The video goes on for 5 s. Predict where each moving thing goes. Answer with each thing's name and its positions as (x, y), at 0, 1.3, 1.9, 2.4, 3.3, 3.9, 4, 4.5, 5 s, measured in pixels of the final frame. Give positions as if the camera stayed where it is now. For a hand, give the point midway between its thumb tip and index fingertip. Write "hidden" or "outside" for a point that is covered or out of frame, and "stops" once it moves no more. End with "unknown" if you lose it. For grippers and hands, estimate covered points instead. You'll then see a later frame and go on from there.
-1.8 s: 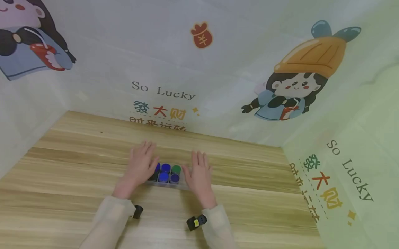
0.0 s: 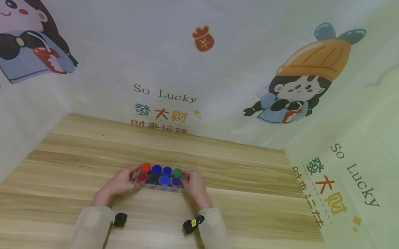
purple paint pot: (176, 185) (176, 185) (176, 184) (178, 183) (185, 163) (185, 159) (185, 160) (183, 160) (181, 163)
purple paint pot lid: (176, 181) (176, 181) (176, 181) (177, 179) (185, 158) (186, 153) (185, 155) (182, 155) (180, 157)
left hand: (141, 172) (142, 172) (142, 172) (142, 173) (166, 150) (182, 149) (182, 150) (180, 154) (179, 157)
right hand: (179, 173) (175, 184) (172, 183) (174, 178) (181, 159) (180, 156) (179, 157) (178, 158) (176, 160)

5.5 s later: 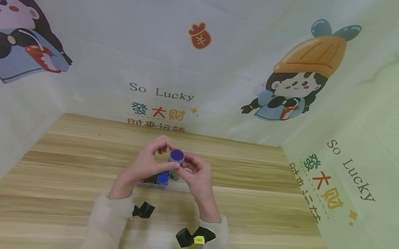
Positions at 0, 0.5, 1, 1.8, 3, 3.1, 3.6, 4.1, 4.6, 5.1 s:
purple paint pot: (177, 161) (177, 162) (178, 163) (177, 163) (177, 161) (177, 161) (181, 161) (196, 163) (217, 170) (225, 182)
purple paint pot lid: (176, 156) (177, 157) (177, 156) (175, 157) (176, 156) (177, 155) (171, 149) (145, 144) (121, 149) (111, 162)
left hand: (176, 156) (177, 155) (175, 155) (176, 157) (175, 156) (175, 155) (169, 149) (147, 144) (124, 149) (114, 161)
right hand: (173, 158) (174, 159) (173, 159) (172, 160) (172, 160) (173, 159) (176, 160) (190, 163) (210, 169) (218, 179)

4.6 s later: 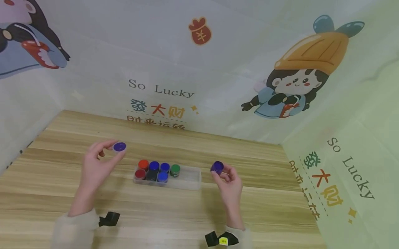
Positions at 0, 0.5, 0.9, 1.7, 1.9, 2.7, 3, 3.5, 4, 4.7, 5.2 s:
purple paint pot: (217, 168) (225, 180) (226, 186) stops
purple paint pot lid: (120, 147) (110, 160) (108, 171) (106, 174) (106, 174) hidden hidden (106, 174) stops
left hand: (123, 146) (113, 158) (112, 167) (110, 170) (110, 170) (133, 167) (138, 167) stops
right hand: (210, 166) (218, 177) (219, 183) (219, 185) (219, 184) (205, 172) (195, 170) (179, 170) (174, 169) stops

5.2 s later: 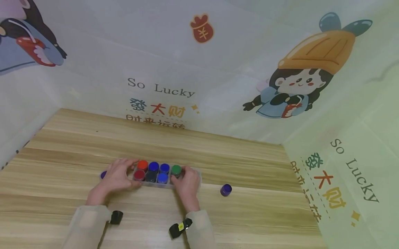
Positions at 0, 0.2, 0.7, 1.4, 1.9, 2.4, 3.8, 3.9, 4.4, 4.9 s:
green paint pot: (176, 174) (177, 174) (176, 170) (174, 164) (172, 165) (171, 166) stops
green paint pot lid: (176, 169) (177, 169) (176, 165) (174, 158) (172, 159) (170, 160) (170, 161) stops
left hand: (140, 168) (142, 166) (153, 160) (167, 154) (169, 157) (170, 157) (168, 158) stops
right hand: (173, 169) (173, 169) (172, 165) (170, 159) (168, 160) (167, 161) stops

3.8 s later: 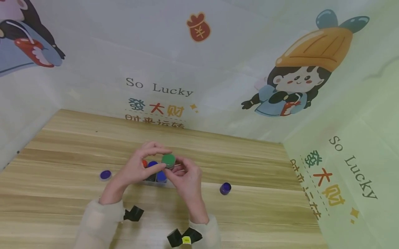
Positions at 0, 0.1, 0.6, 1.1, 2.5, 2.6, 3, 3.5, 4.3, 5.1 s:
green paint pot: (170, 166) (169, 167) (169, 167) (167, 167) (168, 166) (168, 166) (172, 165) (195, 167) (233, 183) (236, 190)
green paint pot lid: (168, 160) (169, 160) (167, 161) (166, 161) (167, 161) (167, 160) (162, 157) (136, 151) (95, 157) (86, 172)
left hand: (166, 157) (166, 158) (166, 160) (166, 159) (166, 160) (166, 160) (161, 156) (138, 151) (99, 156) (92, 166)
right hand: (165, 161) (165, 161) (165, 162) (165, 163) (165, 163) (166, 163) (168, 164) (190, 166) (225, 181) (229, 188)

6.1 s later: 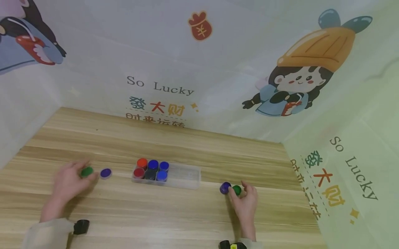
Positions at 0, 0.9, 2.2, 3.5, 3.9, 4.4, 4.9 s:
bright blue paint pot: (161, 176) (161, 176) (161, 176) (163, 174) (169, 170) (169, 162) (169, 161)
left hand: (96, 165) (139, 166) (142, 166) (141, 166) (142, 162) (159, 154) (167, 157)
right hand: (228, 181) (185, 172) (160, 175) (161, 172) (166, 167) (167, 160) (166, 161)

